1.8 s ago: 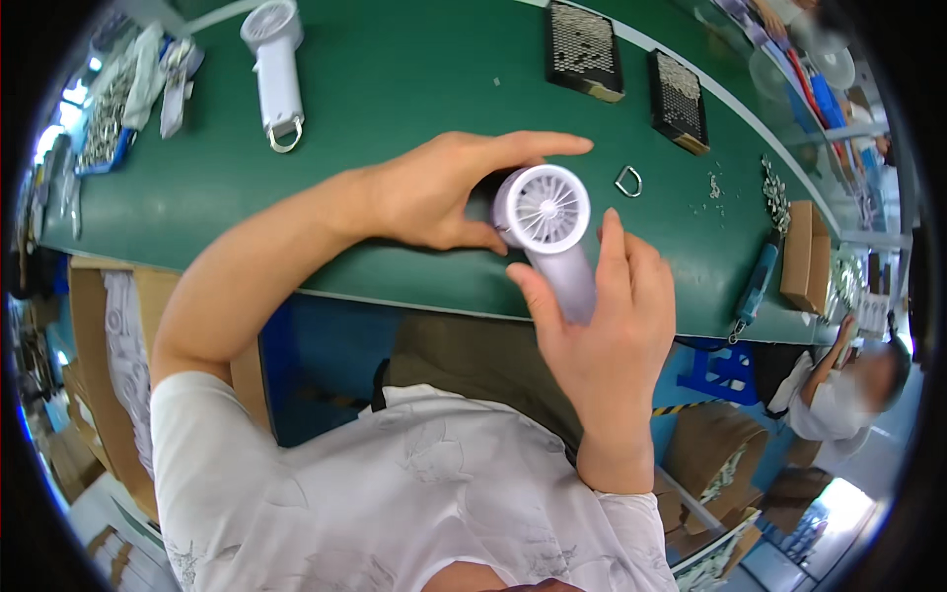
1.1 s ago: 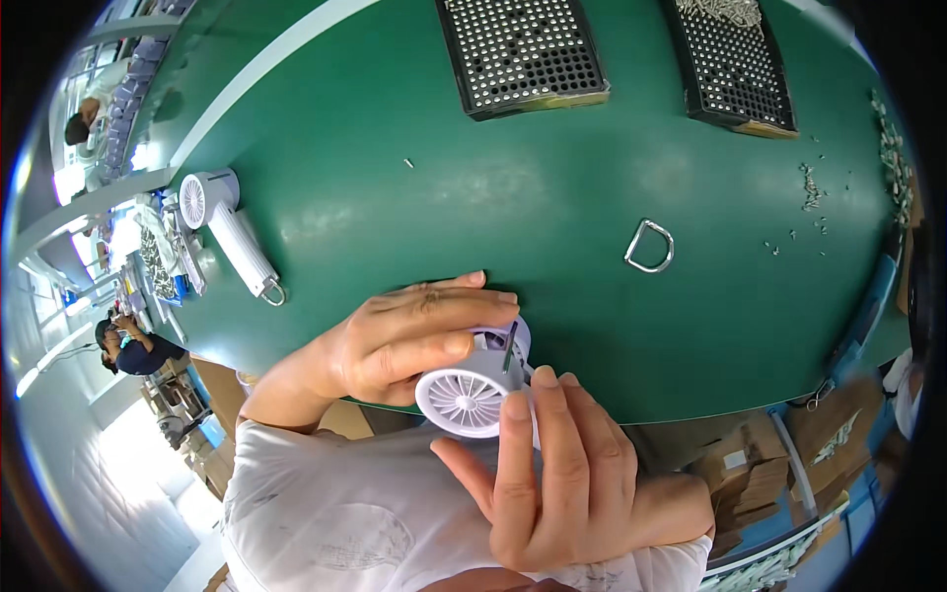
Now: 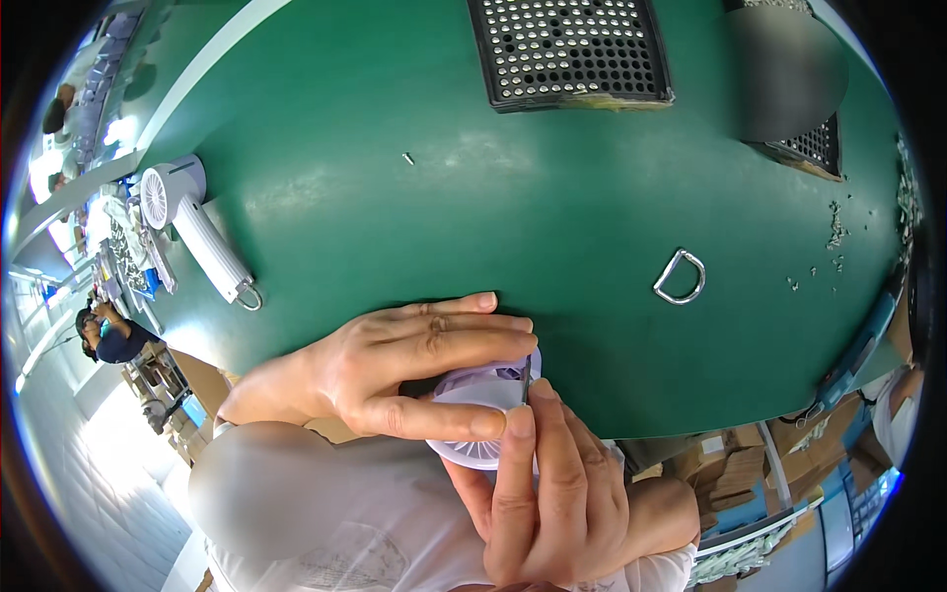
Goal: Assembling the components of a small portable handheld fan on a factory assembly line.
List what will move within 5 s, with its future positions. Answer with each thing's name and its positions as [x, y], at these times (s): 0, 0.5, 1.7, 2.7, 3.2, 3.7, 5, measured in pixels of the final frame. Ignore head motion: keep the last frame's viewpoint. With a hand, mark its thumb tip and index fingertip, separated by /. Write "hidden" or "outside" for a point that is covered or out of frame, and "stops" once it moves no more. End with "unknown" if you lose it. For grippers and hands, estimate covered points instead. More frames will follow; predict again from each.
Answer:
white and lavender handheld fan: [503, 400] [495, 422] [560, 379] [554, 381] [530, 381] [516, 391] [534, 360]
metal D-ring: [681, 277] [681, 277] [681, 277] [681, 277] [681, 277] [681, 277] [719, 313]
left hand: [463, 416]/[514, 418] [481, 386]/[523, 367] [500, 364]/[556, 329] [498, 356]/[555, 310] [483, 370]/[521, 298] [472, 379]/[517, 326] [482, 354]/[534, 304]
right hand: [463, 450]/[525, 391] [485, 428]/[536, 391] [529, 374]/[618, 295] [576, 431]/[660, 398] [557, 425]/[607, 417] [548, 431]/[597, 414] [702, 293]/[718, 267]

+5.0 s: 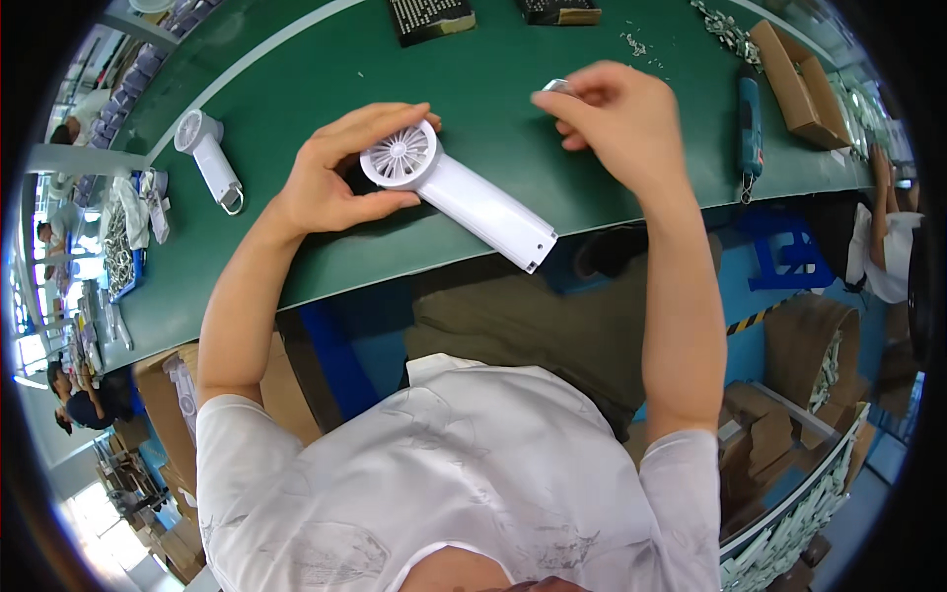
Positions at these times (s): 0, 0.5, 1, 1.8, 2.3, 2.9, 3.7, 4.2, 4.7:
white and lavender handheld fan: [451, 185] [448, 185] [451, 186] [455, 185] [454, 187] [492, 178] [487, 170] [496, 169] [533, 152]
metal D-ring: [556, 89] [558, 261] [549, 260] [549, 262] [553, 266] [557, 270] [542, 275] [539, 275] [589, 262]
left hand: [413, 201]/[431, 107] [404, 195]/[427, 103] [403, 191]/[427, 101] [409, 187]/[432, 102] [402, 193]/[418, 77] [451, 187]/[485, 122] [420, 192]/[455, 98] [419, 187]/[444, 116] unknown
right hand: [550, 99]/[563, 96] [572, 257]/[562, 233] [563, 253]/[556, 228] [561, 230]/[552, 221] [533, 221]/[530, 233] [563, 207]/[563, 219] [581, 199]/[583, 216] [591, 202]/[592, 218] [597, 196]/[593, 215]

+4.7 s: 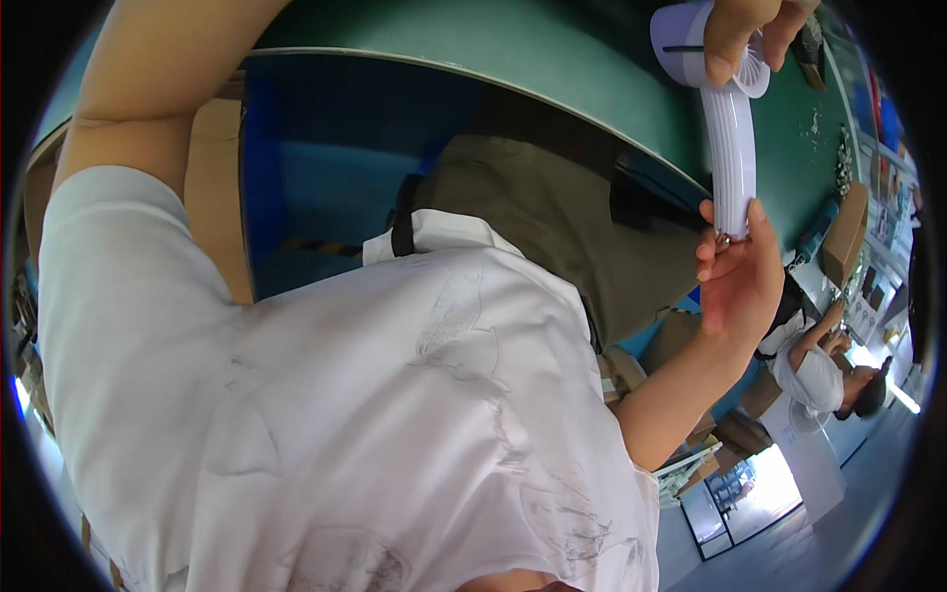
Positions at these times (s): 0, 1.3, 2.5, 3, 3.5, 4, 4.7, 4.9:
white and lavender handheld fan: [727, 112] [735, 120] [715, 116] [703, 106] [714, 97] [743, 104] [742, 103] [744, 113]
right hand: [764, 202]/[722, 193] [737, 122]/[724, 97] [691, 177]/[748, 127] [692, 140]/[742, 118] [711, 137]/[756, 112] [734, 143]/[774, 117] [728, 144]/[769, 119] [727, 145]/[767, 126]

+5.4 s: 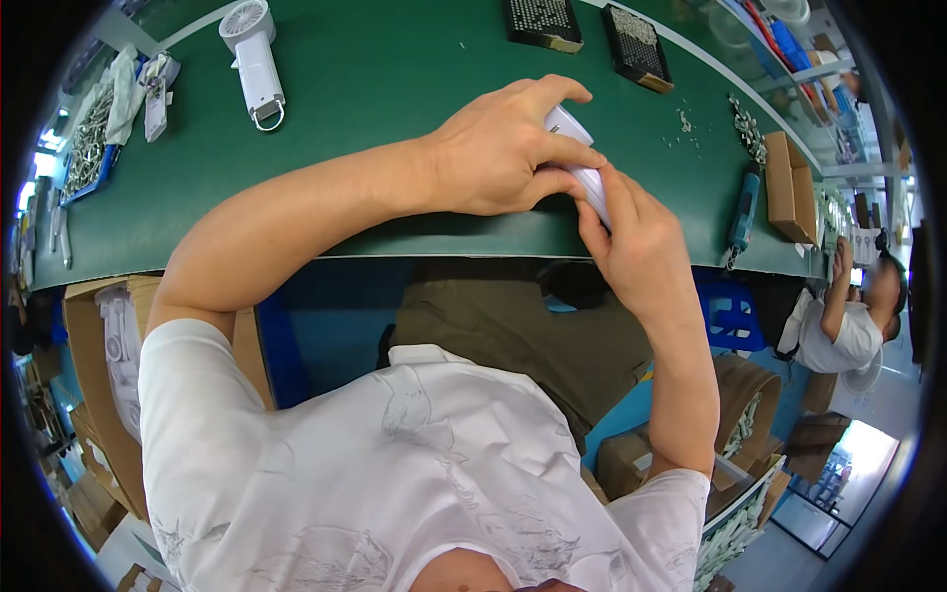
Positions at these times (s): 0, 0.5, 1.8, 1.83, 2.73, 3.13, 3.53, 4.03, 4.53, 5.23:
white and lavender handheld fan: [583, 175] [584, 166] [610, 198] [608, 199] [580, 200] [599, 217] [600, 221] [600, 224] [605, 213] [575, 178]
left hand: [569, 183]/[597, 159] [569, 174]/[593, 151] [609, 271]/[627, 234] [610, 275]/[630, 239] [617, 263]/[624, 222] [623, 283]/[629, 261] [626, 276]/[634, 245] [630, 271]/[642, 255] [632, 265]/[644, 239] [616, 232]/[629, 195]
right hand: [583, 204]/[602, 161] [584, 198]/[604, 161] [653, 257]/[591, 250] [651, 257]/[590, 252] [645, 267]/[693, 249] [612, 250]/[659, 223] [615, 250]/[654, 219] [616, 255]/[660, 223] [625, 256]/[661, 230] [624, 259]/[664, 237]

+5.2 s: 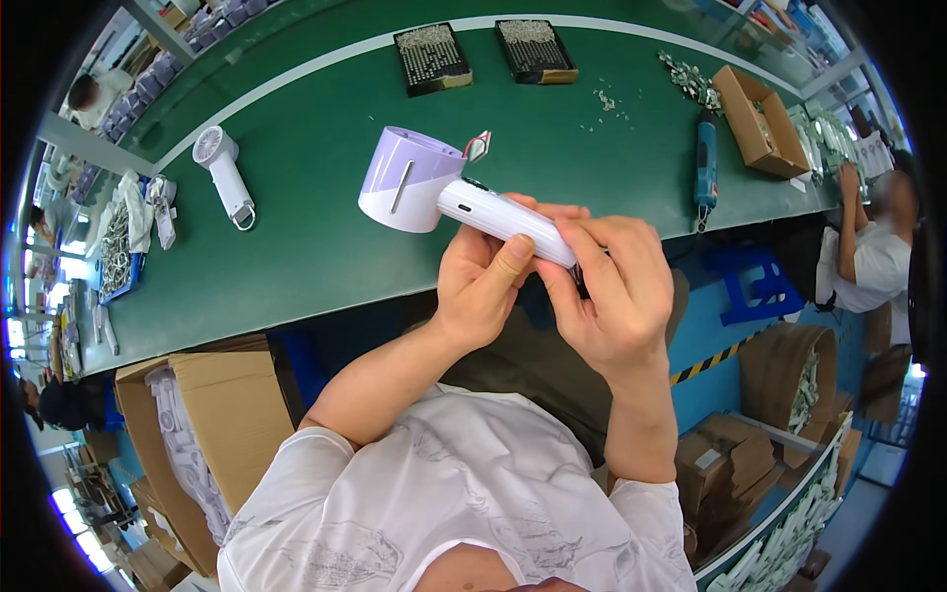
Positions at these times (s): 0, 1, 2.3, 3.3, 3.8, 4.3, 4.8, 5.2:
white and lavender handheld fan: [465, 203] [482, 171] [415, 83] stops
left hand: [521, 239]/[533, 198] [510, 204]/[527, 191] [434, 118]/[446, 101] stops
right hand: [548, 262]/[567, 227] [528, 257]/[533, 236] [421, 89]/[415, 100] stops

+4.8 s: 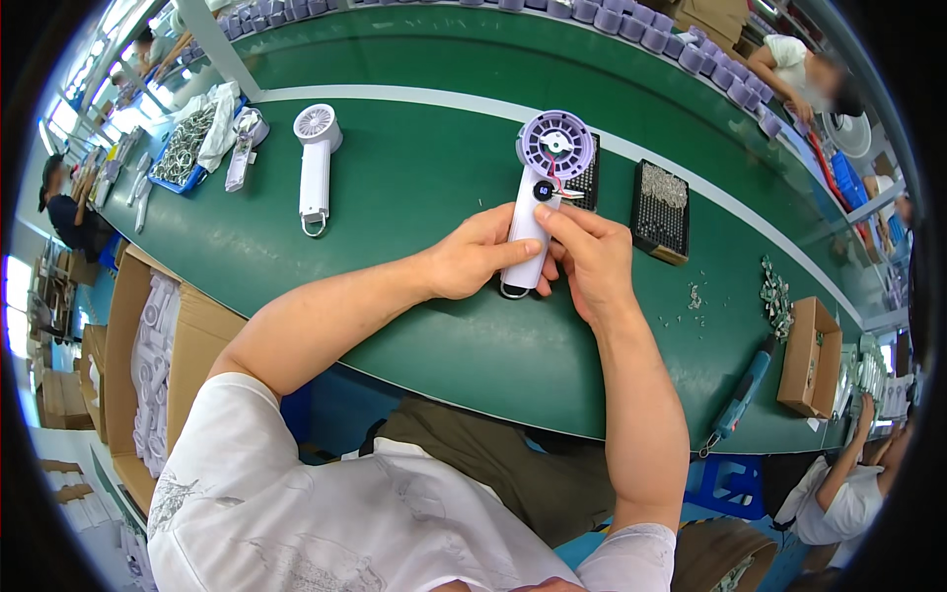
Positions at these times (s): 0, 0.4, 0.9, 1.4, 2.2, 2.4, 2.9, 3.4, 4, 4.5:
white and lavender handheld fan: [539, 198] [538, 200] [539, 198] [538, 197] [539, 197] [537, 198] [524, 171] [488, 147] [504, 139] [532, 194]
metal D-ring: [513, 290] [513, 291] [514, 290] [514, 289] [514, 290] [513, 291] [523, 272] hidden hidden [487, 298]
left hand: [536, 242]/[554, 237] [535, 242]/[555, 234] [535, 242]/[556, 231] [538, 242]/[558, 228] [539, 241]/[557, 231] [538, 241]/[555, 234] [528, 214]/[545, 191] [517, 187]/[521, 166] [505, 184]/[528, 170] [519, 216]/[529, 235]
right hand: [542, 209]/[529, 212] [542, 209]/[529, 213] [542, 209]/[531, 214] [542, 209]/[531, 212] [543, 208]/[531, 213] [542, 209]/[530, 214] [550, 210]/[556, 181] [502, 238]/[533, 195] [511, 238]/[526, 199] [515, 304]/[526, 282]

